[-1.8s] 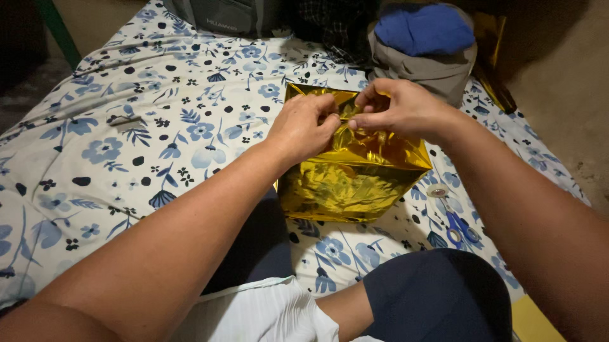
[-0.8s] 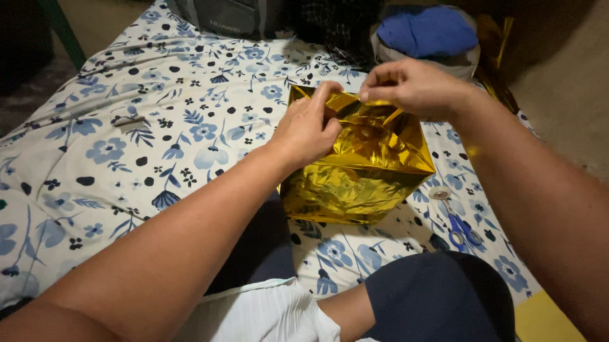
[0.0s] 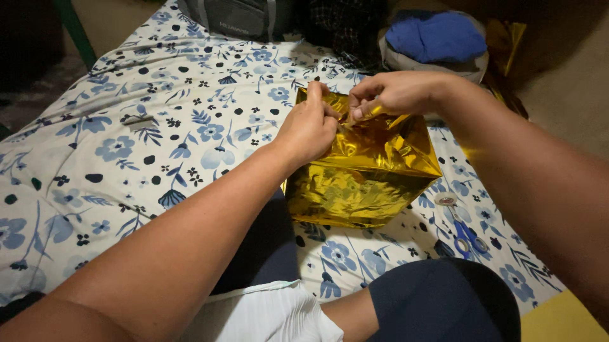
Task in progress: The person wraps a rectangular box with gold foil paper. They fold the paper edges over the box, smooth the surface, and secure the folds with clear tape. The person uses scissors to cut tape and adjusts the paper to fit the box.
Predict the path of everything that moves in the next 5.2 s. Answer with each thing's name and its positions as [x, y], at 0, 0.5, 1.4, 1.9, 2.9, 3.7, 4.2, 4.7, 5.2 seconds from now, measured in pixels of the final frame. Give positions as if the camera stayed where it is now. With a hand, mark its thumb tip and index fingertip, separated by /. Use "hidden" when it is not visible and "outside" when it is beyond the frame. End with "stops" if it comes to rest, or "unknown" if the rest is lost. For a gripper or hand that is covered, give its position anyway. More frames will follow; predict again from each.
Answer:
left hand: [329, 117]/[323, 93] [338, 115]/[323, 100] [340, 127]/[324, 101] [342, 128]/[331, 96] [381, 136]/[387, 114] [377, 149]/[378, 136] [415, 135]/[411, 127] [469, 214]/[474, 212] [479, 232]/[472, 217]
right hand: [357, 119]/[359, 120] [344, 117]/[348, 117] [343, 123]/[353, 104] [353, 118]/[361, 96] [398, 135]/[403, 110] [396, 141]/[393, 124] [433, 131]/[436, 119] [488, 199]/[483, 199] [485, 237]/[483, 238]

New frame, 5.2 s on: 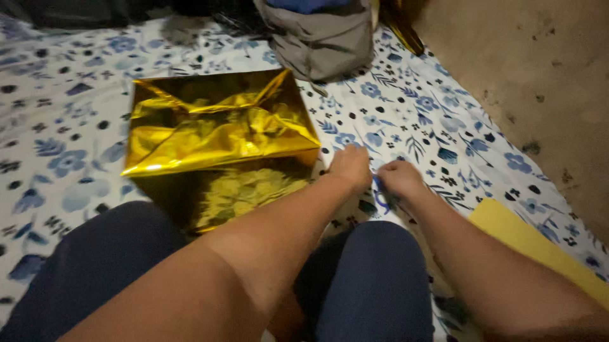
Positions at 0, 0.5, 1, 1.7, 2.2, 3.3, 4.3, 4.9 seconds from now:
blue-handled scissors: [380, 193] hidden hidden [360, 170] [367, 167] [365, 194] [380, 179] [350, 223]
roll of clear tape: hidden hidden [353, 153] [338, 161] [336, 171] [349, 185] [327, 207] [331, 198]
left hand: [369, 172]/[361, 158] [360, 174]/[349, 148] [353, 157]/[348, 148] [335, 159]/[333, 156] [337, 172]/[330, 166] [349, 172]/[352, 167] [329, 194]/[335, 187] [330, 198]/[334, 181]
right hand: [379, 173]/[379, 174] [370, 174]/[374, 171] [372, 170]/[377, 168] [355, 181]/[369, 168] [368, 183]/[378, 172] [372, 188]/[379, 174] [382, 179]/[389, 164] [350, 179]/[350, 170]

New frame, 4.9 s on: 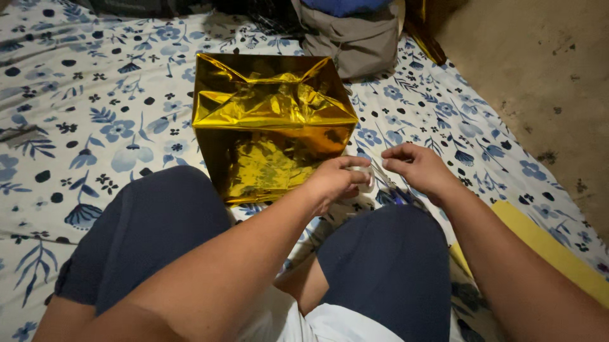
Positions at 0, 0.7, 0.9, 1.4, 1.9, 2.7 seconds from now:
right hand: [386, 165]/[385, 158] [374, 170]/[378, 165] [378, 170]/[380, 161] [374, 177]/[371, 166] [373, 175]/[373, 167] [390, 148]/[387, 150]

